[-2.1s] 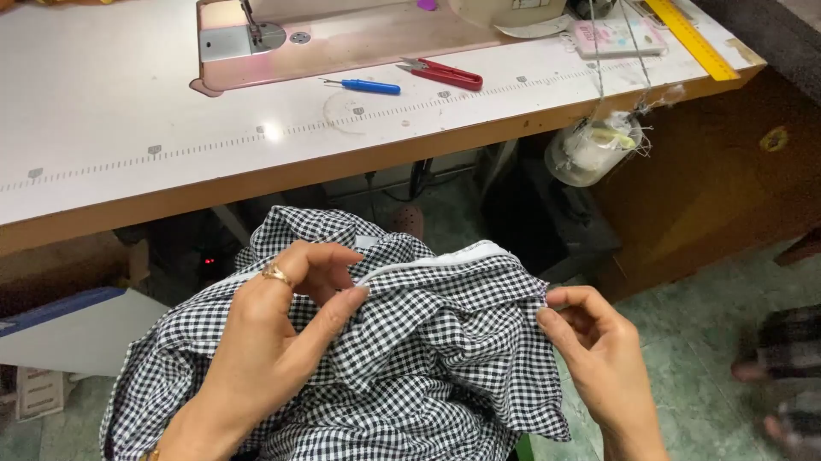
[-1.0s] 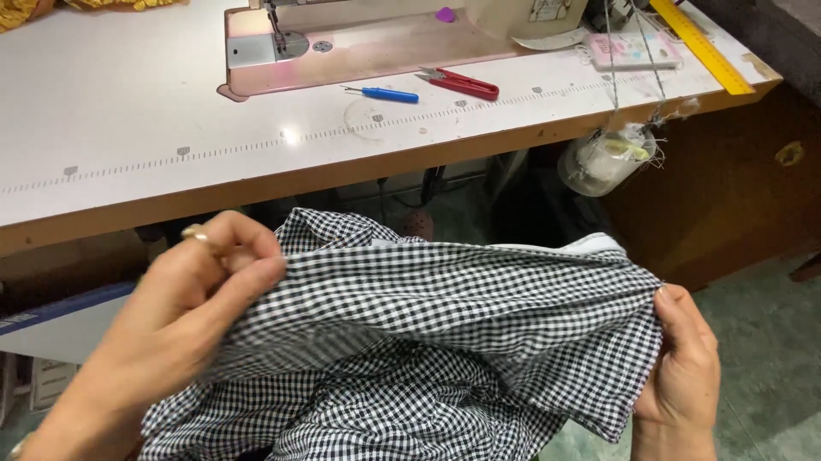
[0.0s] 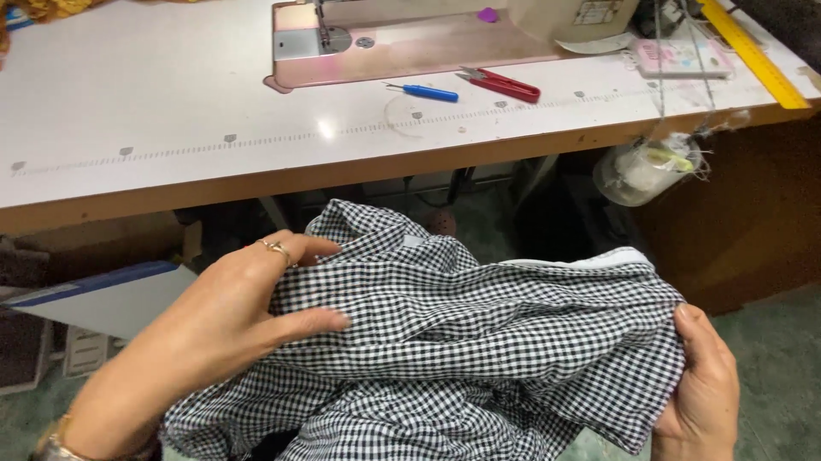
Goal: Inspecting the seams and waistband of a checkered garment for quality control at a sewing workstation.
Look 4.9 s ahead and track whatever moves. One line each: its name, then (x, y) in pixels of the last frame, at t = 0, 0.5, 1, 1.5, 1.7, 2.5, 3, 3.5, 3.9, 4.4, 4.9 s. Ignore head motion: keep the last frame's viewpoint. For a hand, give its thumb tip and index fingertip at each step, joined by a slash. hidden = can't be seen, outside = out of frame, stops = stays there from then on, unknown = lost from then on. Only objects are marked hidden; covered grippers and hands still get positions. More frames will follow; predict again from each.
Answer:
black-and-white checkered garment: (430, 339) (411, 344) (405, 352) (400, 353) (404, 351) (391, 354) (395, 356) (396, 359) (404, 358) (408, 359) (401, 359)
left hand: (347, 324)/(339, 252) (255, 419)/(265, 400) outside/(304, 444) outside/(279, 450) outside/(271, 444) (207, 434)/(216, 435) (244, 453)/(256, 437) outside/(355, 450) outside outside (265, 431)/(264, 412)
right hand: (676, 311)/(668, 305) (675, 322)/(676, 294) (669, 345)/(665, 344) (673, 335)/(666, 315) (676, 339)/(675, 334) (673, 328)/(660, 317) (667, 344)/(663, 311) (668, 347)/(660, 307) (674, 345)/(667, 327) (673, 345)/(674, 340) (672, 340)/(664, 317)

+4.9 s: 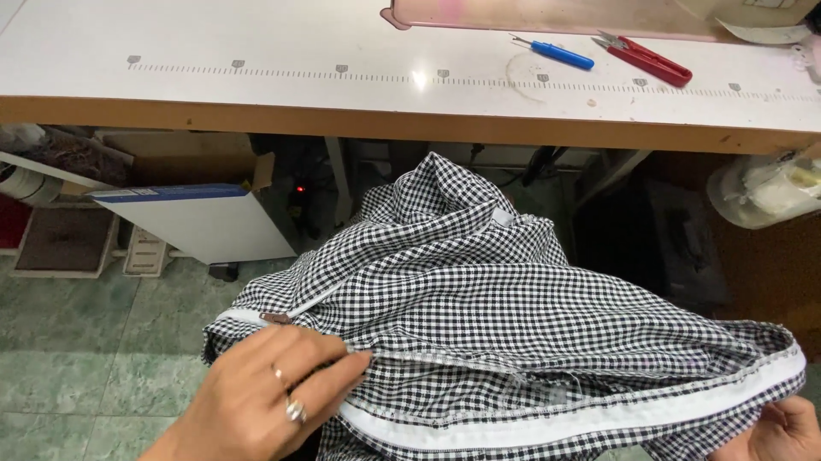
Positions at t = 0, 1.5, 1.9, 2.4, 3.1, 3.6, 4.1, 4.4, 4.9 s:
left hand: (357, 376)/(362, 357) (336, 405)/(338, 334) (295, 338)/(305, 333) (269, 302)/(274, 324) (273, 309)/(282, 293) (267, 281)/(284, 284) (292, 224)/(313, 241) (302, 213)/(324, 231) (304, 208)/(326, 225)
right hand: (774, 388)/(768, 360) (774, 399)/(776, 351) outside/(770, 345) (786, 357)/(784, 369) (751, 319)/(720, 313) (655, 306)/(633, 289) (782, 315)/(772, 338) (774, 312)/(767, 338) (769, 308)/(751, 317)

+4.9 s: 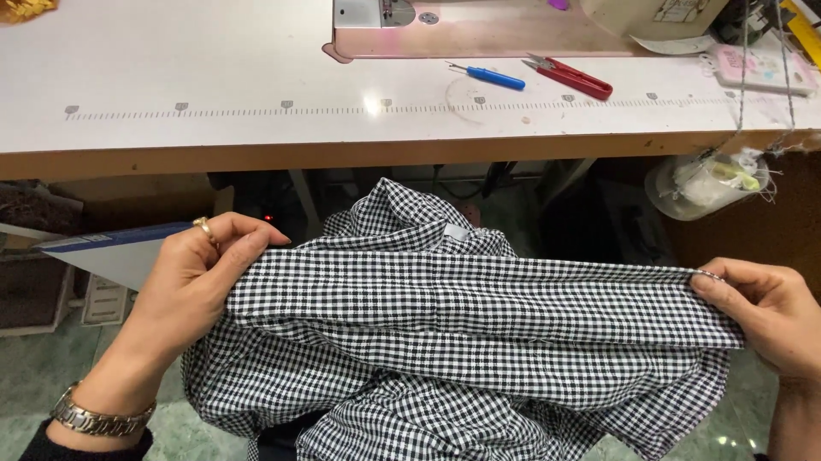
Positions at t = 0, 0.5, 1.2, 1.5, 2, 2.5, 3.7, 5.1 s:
black-and-white checkered garment: (443, 333) (438, 331) (437, 324) (437, 325) (439, 335) (438, 341) (428, 339) (474, 311)
left hand: (260, 232)/(284, 246) (261, 231)/(285, 249) (261, 241)/(274, 250) (260, 255)/(272, 260) (236, 364)/(228, 362) (298, 415)/(273, 411) (416, 360)/(426, 361) (449, 343)/(455, 338)
right hand: (696, 282)/(684, 291) (697, 279)/(683, 272) (694, 283)/(671, 276) (697, 287)/(677, 280) (764, 398)/(745, 371) (686, 417)/(689, 449) (473, 362)/(463, 352) (757, 383)/(737, 390)

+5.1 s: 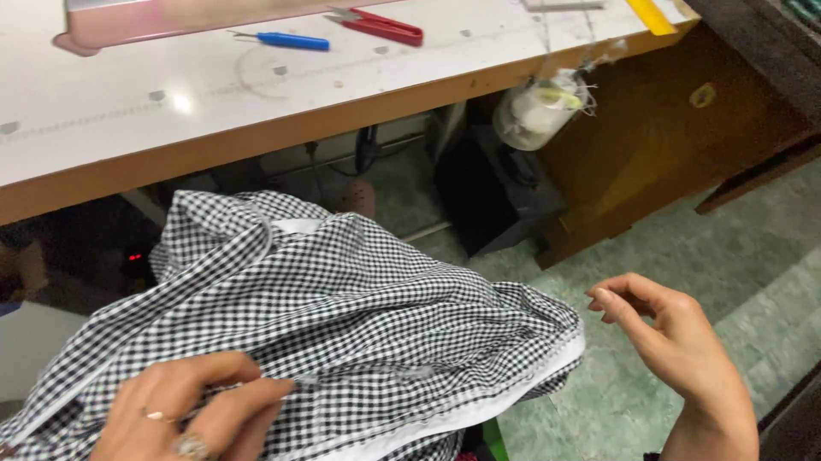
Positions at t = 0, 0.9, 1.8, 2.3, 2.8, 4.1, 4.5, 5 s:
black-and-white checkered garment: (308, 339) (314, 333) (279, 359) (281, 356) (281, 355) (297, 331) (311, 336) (314, 341)
left hand: (286, 387)/(288, 382) (269, 385)/(284, 363) (190, 409)/(211, 381) (184, 419)/(226, 375) (187, 423)/(256, 369) (497, 264)/(489, 268) (493, 316)/(512, 264) (445, 212)/(426, 272)
right hand: (600, 296)/(589, 305) (563, 333)/(535, 313) (553, 280)/(532, 262) (523, 297)/(514, 293) (519, 315)/(502, 273) (564, 283)/(556, 279) (541, 287)/(552, 243) (498, 283)/(503, 270)

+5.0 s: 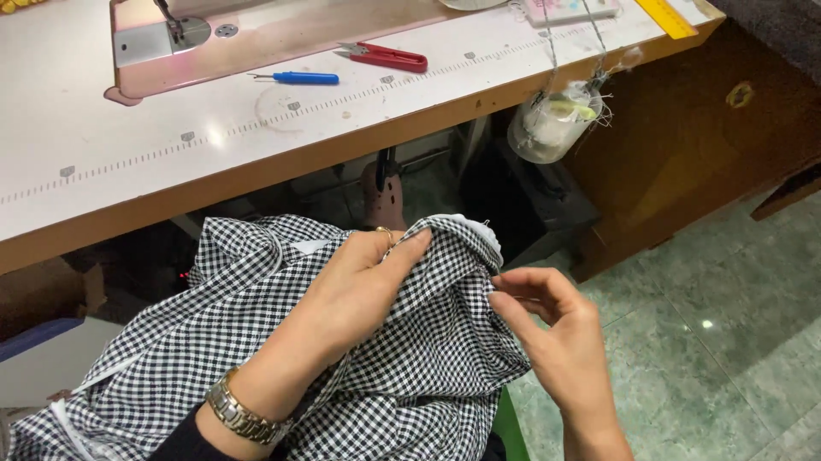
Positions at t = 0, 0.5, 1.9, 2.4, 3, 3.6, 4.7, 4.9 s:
black-and-white checkered garment: (308, 352) (316, 356) (307, 362) (304, 364) (293, 359) (282, 350) (302, 362) (301, 362)
left hand: (429, 228)/(409, 287) (417, 248)/(436, 274) (458, 278)/(446, 299) (465, 297)/(441, 257) (406, 246)/(409, 263) (413, 264)/(427, 281) (450, 246)/(390, 272) (461, 241)/(389, 265)
right hand: (493, 297)/(499, 283) (481, 289)/(479, 283) (479, 316)/(493, 268) (468, 334)/(480, 272) (453, 322)/(460, 276) (483, 310)/(454, 298) (488, 273)/(501, 299) (493, 272)/(503, 298)

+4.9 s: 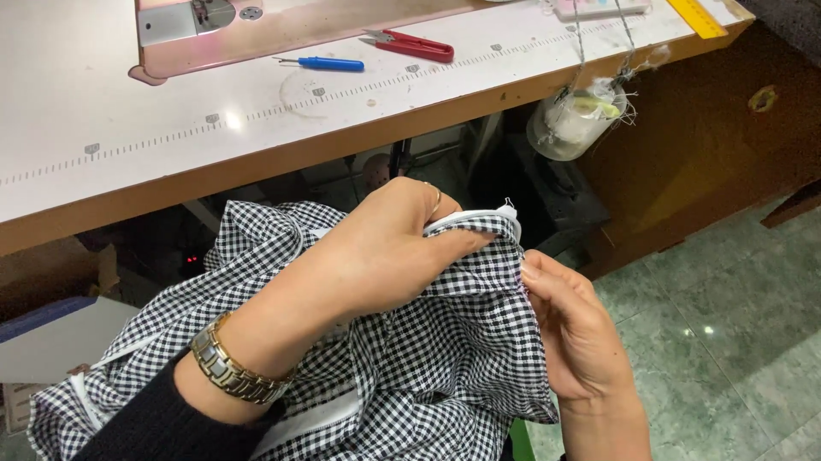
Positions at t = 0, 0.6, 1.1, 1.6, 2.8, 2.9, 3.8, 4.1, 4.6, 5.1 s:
left hand: (494, 233)/(424, 253) (484, 295)/(463, 304) (477, 302)/(418, 307) (455, 301)/(436, 307) (453, 305)/(386, 274) (452, 307)/(391, 286) (458, 310)/(418, 310) (464, 281)/(437, 302) (467, 278)/(427, 284) (462, 260)/(418, 279)
right hand: (521, 266)/(531, 294) (526, 261)/(525, 286) (519, 267)/(509, 289) (517, 276)/(496, 274) (484, 310)/(493, 290) (490, 307)/(489, 294) (492, 292)/(493, 304) (518, 273)/(516, 287) (532, 260)/(532, 277) (527, 257)/(529, 277)

